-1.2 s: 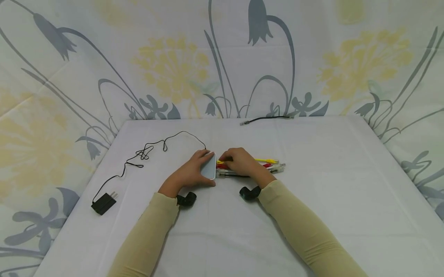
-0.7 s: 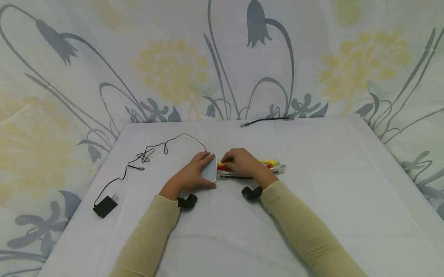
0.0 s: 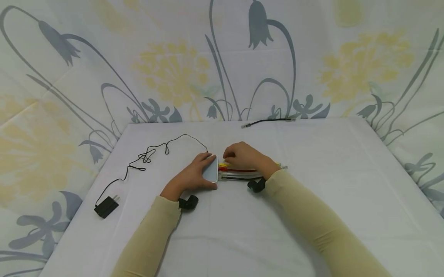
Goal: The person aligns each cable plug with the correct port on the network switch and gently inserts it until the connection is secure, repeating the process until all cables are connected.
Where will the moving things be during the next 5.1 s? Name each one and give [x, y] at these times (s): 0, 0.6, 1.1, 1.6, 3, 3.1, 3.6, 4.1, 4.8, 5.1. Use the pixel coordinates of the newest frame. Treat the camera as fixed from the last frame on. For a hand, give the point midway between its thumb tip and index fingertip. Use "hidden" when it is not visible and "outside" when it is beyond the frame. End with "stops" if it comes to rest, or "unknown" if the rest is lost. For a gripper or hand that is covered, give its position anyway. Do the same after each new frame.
short black ethernet cable: [268, 120] [268, 120] [268, 120] [268, 120] [271, 125] [272, 126] [266, 130] [263, 141] [260, 148] [264, 155]
right hand: [226, 160] [236, 141] [242, 129] [246, 127] [253, 132] [252, 133] [245, 138] [240, 146] [237, 151] [236, 152]

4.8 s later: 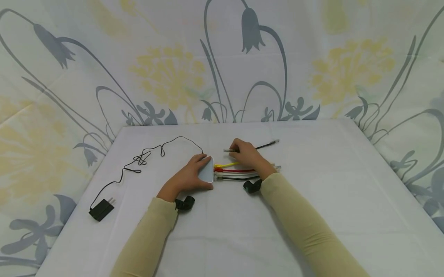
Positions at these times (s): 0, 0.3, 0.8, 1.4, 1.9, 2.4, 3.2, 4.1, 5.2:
short black ethernet cable: [255, 148] [258, 155] [257, 156] [255, 158] [253, 160] [251, 161] stops
right hand: [231, 152] [231, 153] [229, 157] [226, 159] [225, 160] stops

